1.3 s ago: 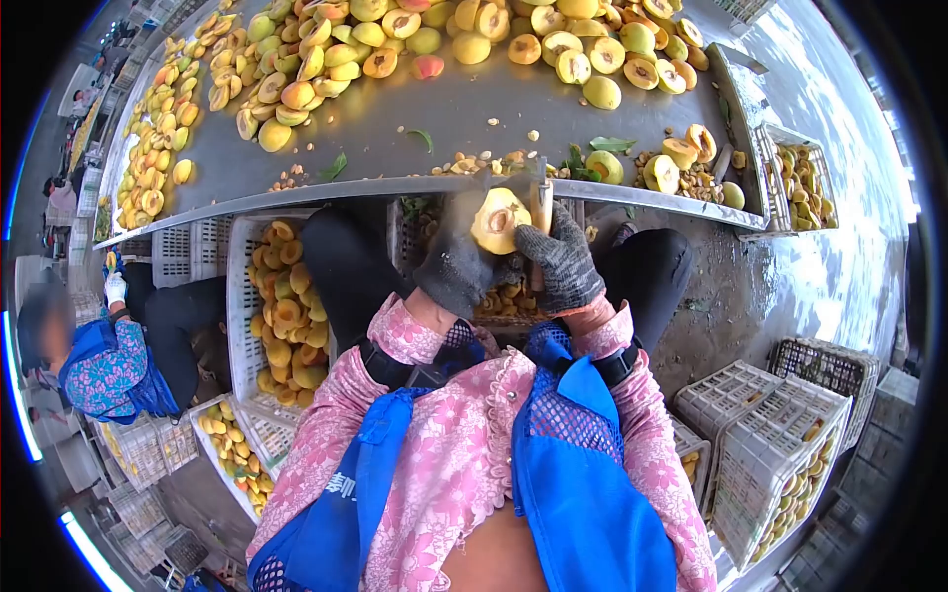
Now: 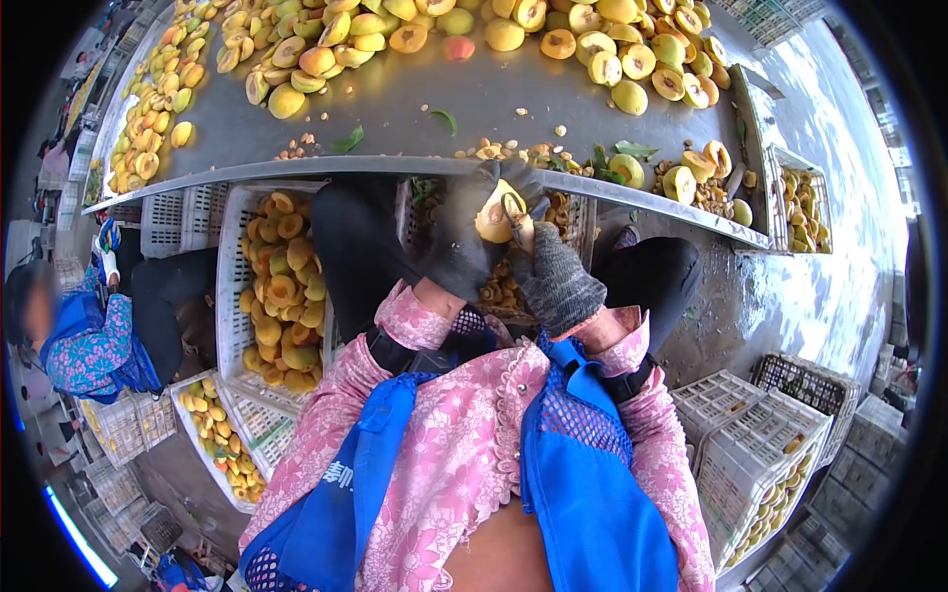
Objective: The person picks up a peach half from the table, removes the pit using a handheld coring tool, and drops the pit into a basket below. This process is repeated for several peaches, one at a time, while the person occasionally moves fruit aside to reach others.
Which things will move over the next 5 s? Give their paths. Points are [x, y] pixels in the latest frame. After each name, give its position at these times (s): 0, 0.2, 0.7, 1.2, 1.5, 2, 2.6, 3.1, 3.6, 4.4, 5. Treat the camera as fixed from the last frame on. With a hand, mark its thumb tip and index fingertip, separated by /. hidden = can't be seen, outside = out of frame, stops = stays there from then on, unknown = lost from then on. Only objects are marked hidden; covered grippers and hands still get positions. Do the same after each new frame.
yellow peach half: [498, 213] [499, 217] [492, 232] [488, 241] [488, 248] [488, 236] [461, 221] hidden hidden hidden hidden
red-skinned peach half: [458, 47] [458, 47] [458, 47] [458, 47] [458, 47] [458, 47] [458, 47] [458, 47] [457, 67] [455, 109] [495, 167]
handheld coring tool: [520, 223] [514, 227] [505, 243] [498, 253] [496, 260] [493, 253] [504, 233] [515, 246] [519, 237] [525, 221] [537, 167]
left hand: [503, 194]/[517, 174] [491, 187]/[512, 175] [510, 222]/[525, 202] [505, 233]/[520, 215] [506, 243]/[519, 228] [497, 220]/[511, 212] [460, 202]/[467, 188] [308, 146]/[307, 138] [489, 48]/[474, 36] [436, 102]/[449, 79] [479, 138]/[508, 124]
right hand: [515, 255]/[523, 237] [506, 259]/[513, 237] [502, 279]/[510, 257] [497, 289]/[503, 264] [496, 300]/[498, 279] [496, 302]/[491, 288] [501, 260]/[491, 259] [512, 267]/[515, 268] [514, 257]/[518, 255] [515, 246]/[514, 237] [514, 190]/[509, 178]

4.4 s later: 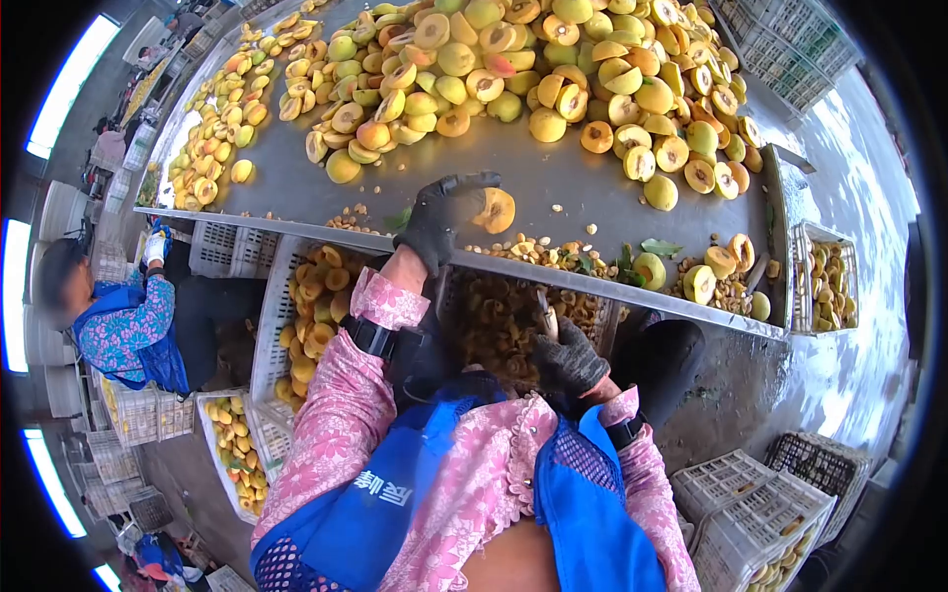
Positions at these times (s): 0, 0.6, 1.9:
red-skinned peach half: [493, 210] [522, 272] [565, 340]
handheld coring tool: [548, 317] [559, 276] [757, 345]
left hand: [476, 205]/[490, 181] [509, 248]/[537, 234] [586, 354]/[605, 338]
right hand: [536, 339]/[536, 330] [536, 296]/[534, 281] [732, 341]/[756, 336]

